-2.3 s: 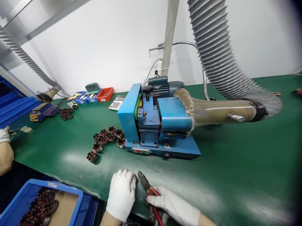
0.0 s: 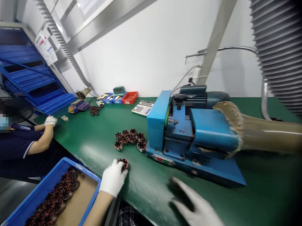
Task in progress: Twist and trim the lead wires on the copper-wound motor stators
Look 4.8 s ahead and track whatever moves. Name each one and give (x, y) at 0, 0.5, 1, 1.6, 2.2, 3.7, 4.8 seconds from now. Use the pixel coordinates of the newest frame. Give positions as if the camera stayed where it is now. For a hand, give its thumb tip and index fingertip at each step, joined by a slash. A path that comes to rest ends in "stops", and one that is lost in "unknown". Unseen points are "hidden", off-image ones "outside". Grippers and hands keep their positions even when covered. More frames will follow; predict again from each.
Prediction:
copper-wound motor stator: (123, 165) (154, 188) (155, 189) (156, 188) (156, 189) hidden (157, 191)
left hand: (125, 168)/(125, 166) (131, 159)/(134, 164) (158, 202)/(153, 170) (158, 199)/(153, 172) (160, 200)/(154, 174) outside/(190, 193) (155, 194)/(161, 194)
right hand: (168, 201)/(165, 176) (152, 199)/(152, 165) (170, 190)/(166, 192) (164, 180)/(161, 173) (173, 186)/(169, 175) (166, 190)/(160, 187) (174, 194)/(164, 183)

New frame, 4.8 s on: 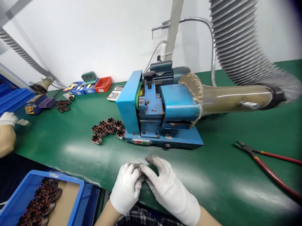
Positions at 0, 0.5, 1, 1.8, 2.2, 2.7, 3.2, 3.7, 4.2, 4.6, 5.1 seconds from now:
copper-wound motor stator: (138, 175) (133, 175) (137, 176) (145, 180) (142, 183) (138, 175) (131, 169) (141, 175) stops
left hand: (136, 178)/(142, 176) (138, 182)/(137, 163) (142, 180)/(137, 166) (148, 187)/(146, 166) (149, 190)/(144, 169) (139, 179)/(142, 166) (137, 178)/(135, 162) (140, 185)/(135, 157) (145, 182)/(141, 161) (144, 182)/(142, 164) (145, 181)/(143, 166)
right hand: (152, 174)/(142, 167) (144, 173)/(137, 171) (153, 174)/(145, 177) (156, 173)/(154, 175) (155, 172)/(156, 179) (145, 168)/(145, 177) (176, 151)/(171, 154) (145, 182)/(139, 169) (177, 155)/(170, 142) (143, 162)/(148, 170) (153, 164)/(149, 160)

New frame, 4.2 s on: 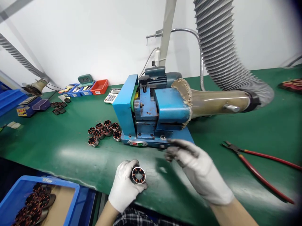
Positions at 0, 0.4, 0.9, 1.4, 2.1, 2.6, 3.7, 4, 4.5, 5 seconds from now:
copper-wound motor stator: (138, 175) (139, 175) (138, 175) (139, 176) (140, 178) (139, 177) (140, 182) (137, 186) (141, 183) (139, 182)
left hand: (141, 184)/(137, 162) (141, 183)/(139, 165) (142, 182)/(139, 167) (143, 182)/(143, 172) (145, 185)/(141, 167) (144, 185)/(141, 178) (144, 193)/(141, 168) (138, 187)/(142, 180) (139, 187)/(135, 166) (141, 187)/(142, 171)
right hand: (170, 155)/(164, 143) (139, 163)/(144, 171) (149, 164)/(144, 161) (146, 162)/(147, 158) (149, 157)/(150, 169) (150, 172)/(150, 181) (151, 178)/(150, 186) (150, 176)/(155, 187) (152, 174)/(158, 185) (152, 172)/(155, 183)

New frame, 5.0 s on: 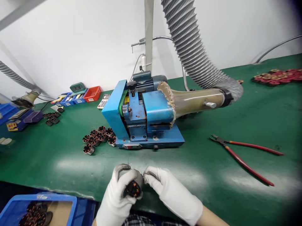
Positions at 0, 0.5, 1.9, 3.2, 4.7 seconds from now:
left hand: (137, 191)/(136, 174) (134, 185)/(133, 173) (136, 192)/(133, 174) (133, 193)/(129, 175) (131, 191)/(133, 176)
right hand: (145, 174)/(149, 185) (141, 181)/(145, 187) (139, 183)/(145, 190) (140, 179)/(147, 190) (137, 180)/(142, 188)

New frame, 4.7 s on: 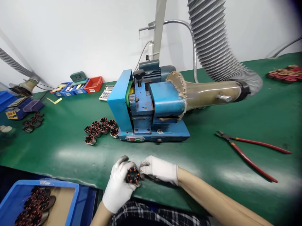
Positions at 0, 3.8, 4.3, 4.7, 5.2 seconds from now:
red-handled cutting pliers: (238, 143) hidden hidden hidden (169, 189)
copper-wound motor stator: (133, 175) (136, 173) (146, 179) stops
left hand: (133, 181)/(135, 166) (140, 212)/(144, 186) (147, 179)/(150, 180) (145, 179)/(151, 177) (143, 177)/(149, 177)

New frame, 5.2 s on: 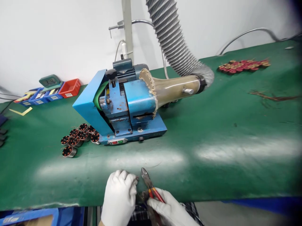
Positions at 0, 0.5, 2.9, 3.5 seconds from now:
red-handled cutting pliers: (152, 191) (208, 142) (247, 125) (247, 125)
copper-wound motor stator: (132, 181) (113, 177) hidden hidden
copper-wound motor stator: (96, 138) (96, 138) (125, 172) (135, 176)
left hand: (129, 183)/(136, 180) (117, 175)/(119, 173) (120, 183)/(124, 175) (138, 182)/(134, 164)
right hand: (146, 200)/(145, 199) (200, 130)/(199, 130) (145, 174)/(141, 167) (135, 174)/(129, 170)

